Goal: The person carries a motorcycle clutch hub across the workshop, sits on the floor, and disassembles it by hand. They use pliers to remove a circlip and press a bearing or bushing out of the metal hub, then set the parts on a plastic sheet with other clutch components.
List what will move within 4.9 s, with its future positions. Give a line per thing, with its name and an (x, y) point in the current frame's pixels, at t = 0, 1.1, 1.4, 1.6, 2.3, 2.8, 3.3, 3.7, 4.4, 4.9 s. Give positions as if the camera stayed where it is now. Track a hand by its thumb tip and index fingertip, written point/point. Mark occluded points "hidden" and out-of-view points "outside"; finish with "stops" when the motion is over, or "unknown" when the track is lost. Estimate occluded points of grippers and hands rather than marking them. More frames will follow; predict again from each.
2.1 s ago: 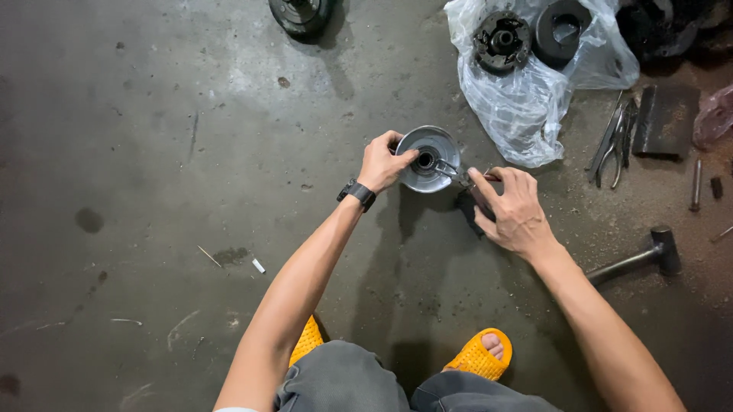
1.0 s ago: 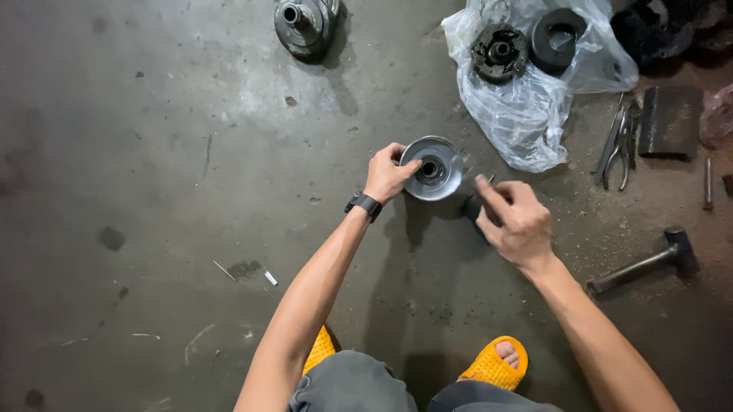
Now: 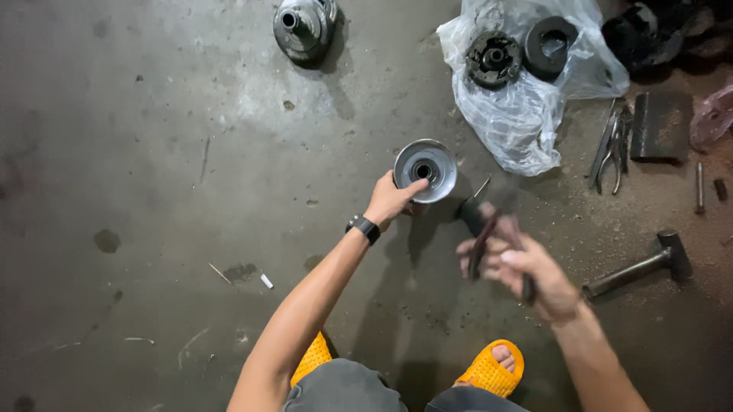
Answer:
circlip pliers with dark red handles: (499, 238) (465, 210) (463, 210) (461, 210) (463, 210) (462, 203) stops
left hand: (422, 180)/(410, 176) (421, 179)/(412, 172) (420, 179)/(410, 171) (420, 179)/(410, 170) (422, 177)/(401, 157) (424, 167)/(428, 138) (426, 163)/(422, 135) (426, 166)/(423, 140) stops
right hand: (496, 253)/(480, 214) (467, 248)/(473, 198) (462, 249)/(471, 199) (461, 248)/(470, 202) (470, 254)/(470, 203) (477, 245)/(469, 194) (470, 237)/(469, 190) stops

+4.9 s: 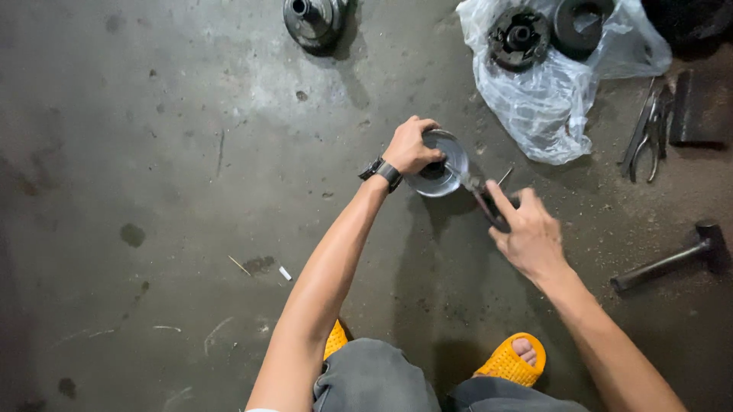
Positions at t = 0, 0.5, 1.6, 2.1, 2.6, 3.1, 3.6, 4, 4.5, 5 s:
circlip pliers with dark red handles: (483, 193) (493, 200) (479, 202) (479, 207) (480, 203) (486, 206) (476, 207) (480, 207) (485, 208) (452, 255)
left hand: (441, 155)/(437, 130) (430, 142)/(405, 112) (428, 167)/(416, 161) (431, 169)/(418, 162) (432, 167)/(419, 161) (434, 166)/(421, 160) (430, 169)/(419, 161) (431, 168)/(418, 162) (430, 168)/(416, 160) (413, 158)/(409, 156)
right hand: (493, 226)/(493, 182) (494, 233)/(507, 186) (486, 235)/(485, 189) (485, 241)/(483, 197) (488, 237)/(489, 192) (483, 238)/(488, 196) (477, 240)/(481, 198) (481, 238)/(489, 195) (488, 236)/(493, 191) (460, 281)/(464, 238)

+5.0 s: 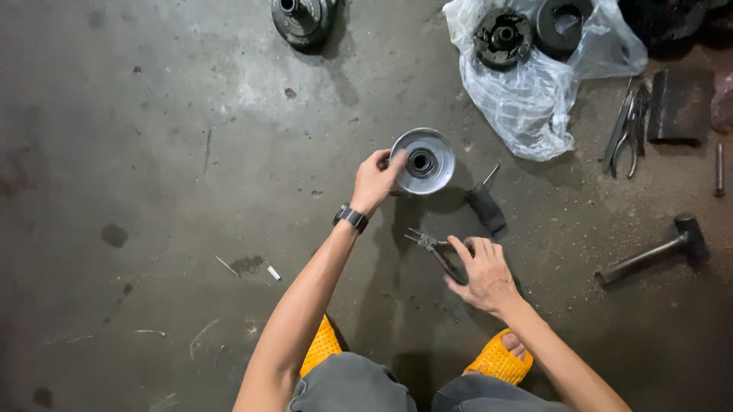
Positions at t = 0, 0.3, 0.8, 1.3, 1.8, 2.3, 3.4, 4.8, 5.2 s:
silver clutch drum with shaft: (421, 161) (421, 165) (424, 179) (427, 210) (442, 203) (405, 191) (400, 205) (424, 228) (418, 237)
dark clutch shoe assembly plate: (503, 39) (503, 39) (503, 39) (503, 39) (503, 39) (499, 41) (509, 97) (462, 246) (452, 255)
left hand: (401, 156)/(397, 154) (359, 164)/(373, 174) (405, 203)/(410, 178) (400, 223)/(418, 203) (416, 214)/(435, 193) (395, 213)/(401, 201) (398, 227)/(398, 214) (437, 240)/(431, 234) (442, 252)/(436, 237)
right hand: (449, 277)/(453, 234) (450, 187)/(450, 177) (464, 189)/(448, 198) (451, 231)/(438, 217) (450, 203)/(445, 209) (504, 79)/(514, 17) (489, 123)/(532, 71) (458, 302)/(463, 209) (451, 311)/(454, 219)

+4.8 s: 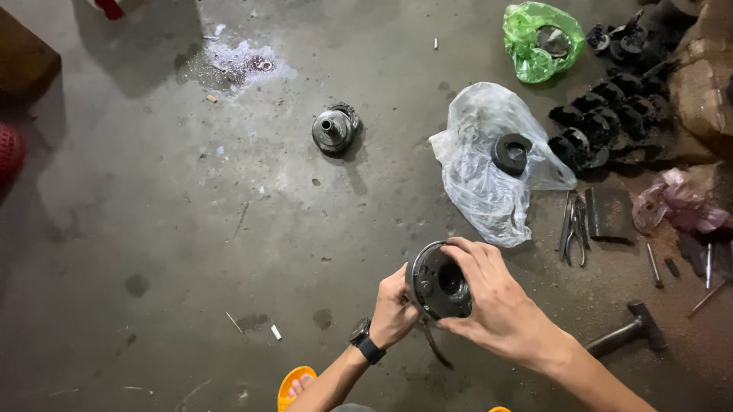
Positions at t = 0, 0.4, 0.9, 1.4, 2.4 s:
silver clutch drum with shaft: (417, 282) (412, 286) (416, 297) (428, 279) (467, 145)
dark clutch shoe assembly plate: (444, 280) (436, 287) (438, 299) (430, 276) hidden
left hand: (426, 292)/(422, 286) (430, 300)/(426, 286) (428, 304)/(426, 295) (414, 291)/(421, 285) (415, 264)/(410, 254)
right hand: (443, 325)/(443, 248) (438, 331)/(438, 253) (446, 295)/(415, 278) (471, 306)/(468, 282) (478, 162)/(474, 163)

